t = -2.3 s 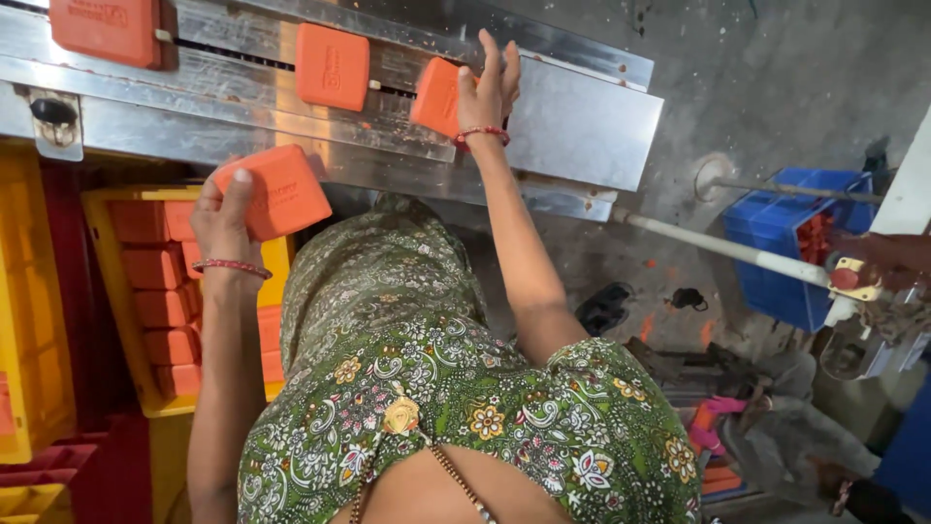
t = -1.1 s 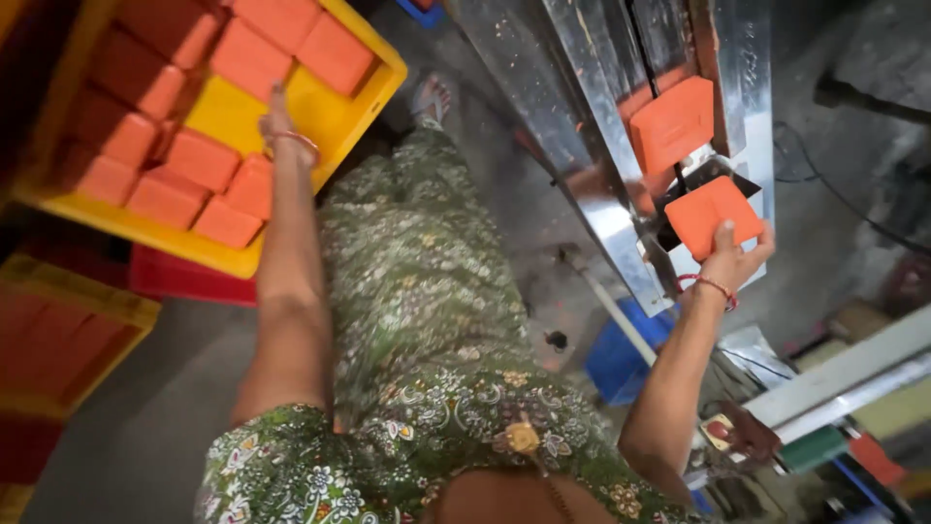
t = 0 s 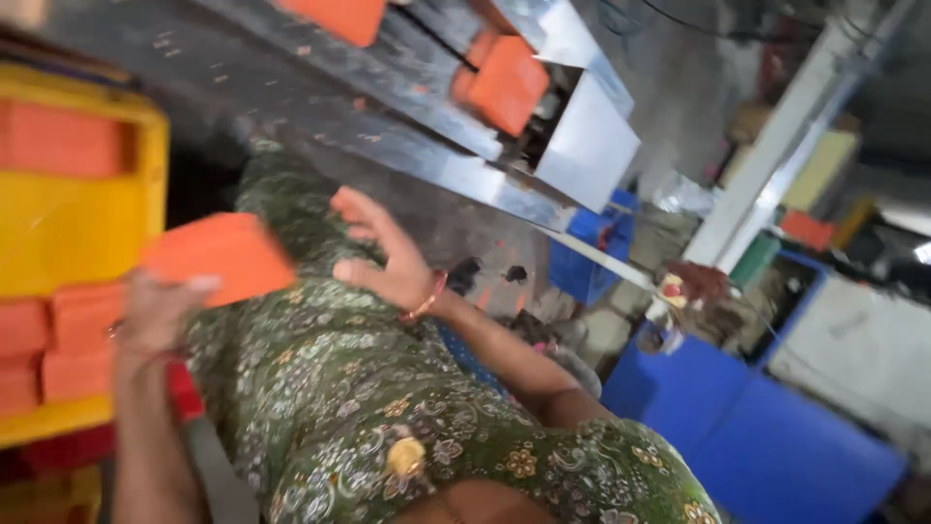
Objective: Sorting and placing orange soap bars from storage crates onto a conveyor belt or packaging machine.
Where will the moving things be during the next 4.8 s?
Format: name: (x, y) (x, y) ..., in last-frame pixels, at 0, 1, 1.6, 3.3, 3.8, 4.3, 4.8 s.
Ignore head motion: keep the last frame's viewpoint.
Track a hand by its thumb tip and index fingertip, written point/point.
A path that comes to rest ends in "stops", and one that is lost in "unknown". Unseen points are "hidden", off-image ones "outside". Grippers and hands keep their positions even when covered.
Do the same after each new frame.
orange soap bar: (221, 259) (526, 141) outside outside outside outside hidden
orange soap bar: (65, 141) (82, 127) (91, 227) (607, 122) (577, 82) stops
orange soap bar: hidden hidden hidden hidden (637, 126) (614, 123) (748, 240)
orange soap bar: hidden hidden hidden hidden hidden (156, 152) (328, 219)
orange soap bar: hidden hidden hidden hidden hidden (211, 144) (431, 245)
left hand: (210, 280)/(212, 261) (73, 125)/(71, 122) (90, 232)/(47, 207) unknown
right hand: (351, 262)/(359, 195) (558, 161)/(576, 151) (501, 156)/(518, 135) (577, 125)/(633, 95) (627, 116)/(665, 103) (587, 112)/(627, 96) (488, 239)/(518, 180)

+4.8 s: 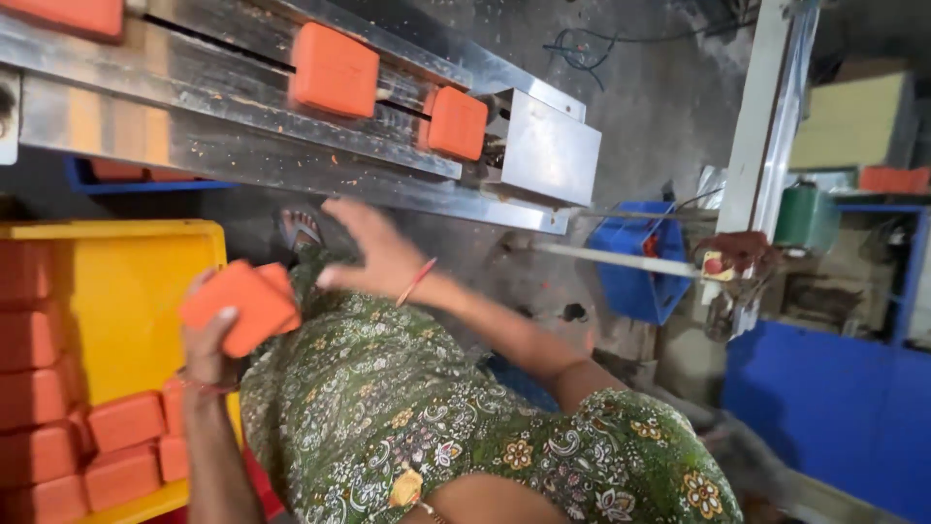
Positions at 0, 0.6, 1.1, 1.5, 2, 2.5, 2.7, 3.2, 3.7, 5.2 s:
orange soap bar: (236, 307) (464, 141) (508, 106) (468, 112) (472, 91) (472, 91) (417, 93) (335, 31) (335, 31) hidden
orange soap bar: (278, 294) (499, 170) (525, 150) (534, 118) (547, 75) (557, 49) (558, 87) (442, 67) (346, 80) (346, 80)
left hand: (234, 310)/(224, 267) (205, 270)/(203, 257) (171, 375)/(183, 374) (176, 367)/(183, 363) (143, 376)/(158, 369) (354, 183)/(317, 147) (415, 101)/(390, 56) (248, 123)/(234, 87) (54, 316)/(93, 318) (105, 336)/(95, 312)
right hand: (328, 265)/(336, 198) (481, 161)/(499, 130) (532, 119)/(541, 85) (474, 126)/(491, 68) (533, 92)/(574, 61) (569, 66)/(583, 44) (569, 102)/(583, 73) (421, 83)/(466, 58) (164, 232)/(167, 196) (406, 88)/(412, 64)

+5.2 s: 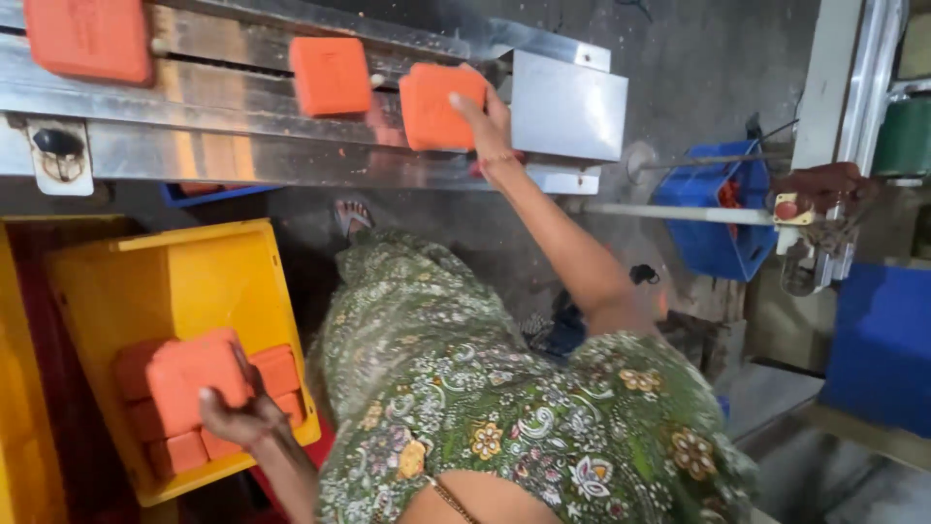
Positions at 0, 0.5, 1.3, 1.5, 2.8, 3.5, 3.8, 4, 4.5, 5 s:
orange soap bar: (444, 106) (424, 65) (379, 60) (379, 60) (379, 60) hidden hidden hidden hidden hidden
orange soap bar: hidden hidden (476, 69) (499, 94) stops
orange soap bar: (196, 383) (196, 385) (201, 373) (208, 380) (591, 160) (426, 150) (401, 181) (456, 151) (394, 108) (385, 65)
orange soap bar: (225, 349) (210, 338) (207, 324) (212, 333) (560, 163) (435, 187) (381, 197) (352, 235) (285, 271) (449, 145)
left hand: (207, 390)/(202, 366) (208, 387)/(186, 362) (210, 384)/(188, 360) (222, 391)/(193, 366) (429, 127)/(394, 78) (419, 167)/(429, 144) (383, 204)/(385, 187) (339, 238)/(330, 228) (274, 281)/(262, 271) (437, 181)/(412, 143)
right hand: (454, 99)/(459, 70) (422, 50)/(449, 6) (431, 70)/(465, 13) (419, 70)/(415, 8) (616, 164)/(585, 136) (469, 159)/(455, 120) (435, 180)/(435, 143) (470, 146)/(482, 116) (416, 114)/(438, 81) (466, 142)/(468, 110)

